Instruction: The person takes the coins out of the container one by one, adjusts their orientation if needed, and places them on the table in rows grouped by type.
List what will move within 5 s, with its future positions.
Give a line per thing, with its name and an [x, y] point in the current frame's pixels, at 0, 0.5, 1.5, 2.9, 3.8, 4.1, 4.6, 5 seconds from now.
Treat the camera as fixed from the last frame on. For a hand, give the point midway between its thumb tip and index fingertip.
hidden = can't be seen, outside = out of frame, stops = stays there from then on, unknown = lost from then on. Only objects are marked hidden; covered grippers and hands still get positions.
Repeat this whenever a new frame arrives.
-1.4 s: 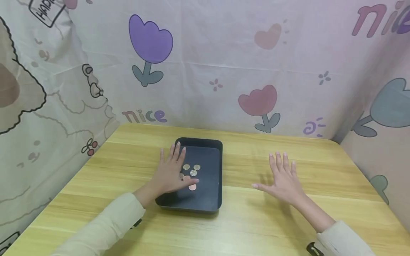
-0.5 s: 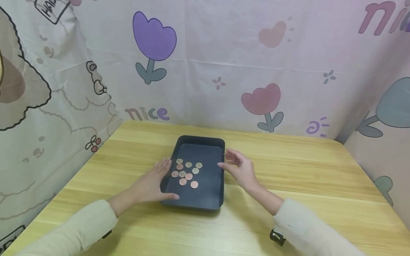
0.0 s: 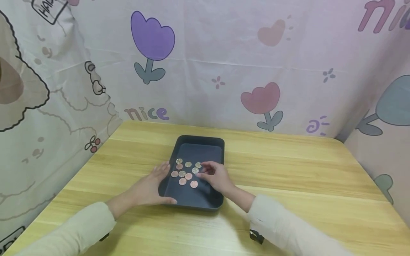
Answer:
copper coin: [194, 184] [193, 184] [194, 184] [222, 166] [233, 173] stops
right hand: [194, 171] [189, 181] [190, 186] [222, 167] [233, 175] [233, 173] [214, 160] [195, 164]

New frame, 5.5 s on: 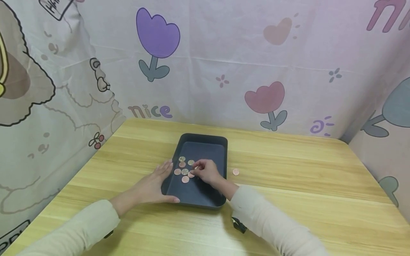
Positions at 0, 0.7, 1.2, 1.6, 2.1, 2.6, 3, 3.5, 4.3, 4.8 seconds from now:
copper coin: [191, 175] [191, 175] [191, 175] [191, 175] [193, 176] [197, 174] [210, 167] [235, 164] [251, 172] [251, 174]
right hand: [187, 172] [186, 176] [186, 176] [186, 176] [188, 177] [195, 174] [209, 167] [234, 166] [251, 174] [251, 175]

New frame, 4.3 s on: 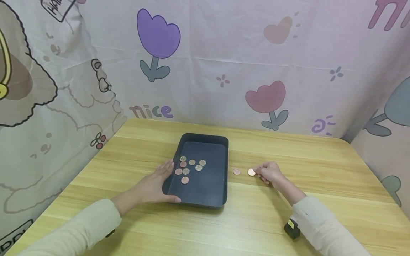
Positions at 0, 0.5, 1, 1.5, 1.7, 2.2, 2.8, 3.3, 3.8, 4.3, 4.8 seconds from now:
gold coin: [199, 168] [199, 168] [199, 168] [199, 168] [199, 168] [199, 168] [198, 168] [198, 169] [199, 170] [201, 168] [215, 164]
right hand: [252, 173] [252, 175] [246, 164] [223, 155] [213, 155] [196, 163] [195, 169] [194, 170] [195, 170] [200, 168] [213, 165]

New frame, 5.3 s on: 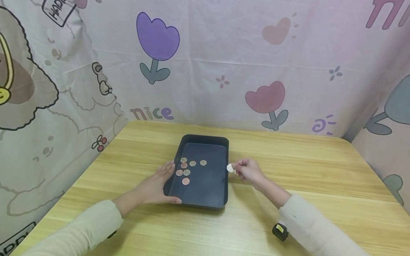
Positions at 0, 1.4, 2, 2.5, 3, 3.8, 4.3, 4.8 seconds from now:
gold coin: [231, 168] [238, 187] stops
right hand: [229, 170] [239, 185] [209, 168] [187, 170] [181, 180] [181, 183] [180, 184] [181, 186]

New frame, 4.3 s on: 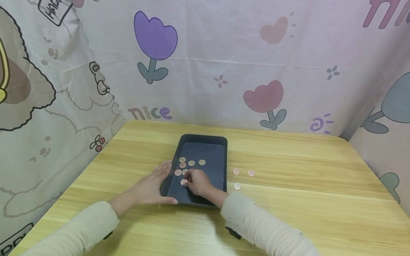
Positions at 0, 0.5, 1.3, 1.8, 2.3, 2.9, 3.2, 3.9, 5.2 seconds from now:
copper coin: [184, 183] [185, 184] [193, 179] [212, 173] [233, 172] [257, 173] [264, 175] [266, 175] hidden
right hand: [178, 184] [179, 186] [191, 180] [211, 174] [232, 175] [257, 175] [265, 177] [267, 178] [228, 160]

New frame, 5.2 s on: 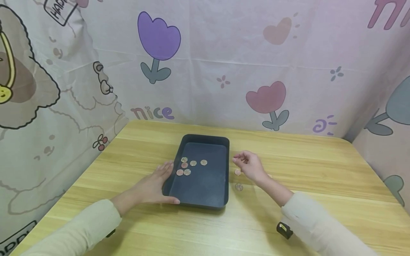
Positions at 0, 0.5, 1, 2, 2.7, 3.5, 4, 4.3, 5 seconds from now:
gold coin: [187, 172] [187, 172] [187, 172] [187, 173] [189, 175] [199, 170] [214, 171] [226, 174] [249, 185]
right hand: [230, 160] [208, 159] [190, 158] [182, 173] [185, 176] [198, 172] [213, 173] [226, 177] [251, 187]

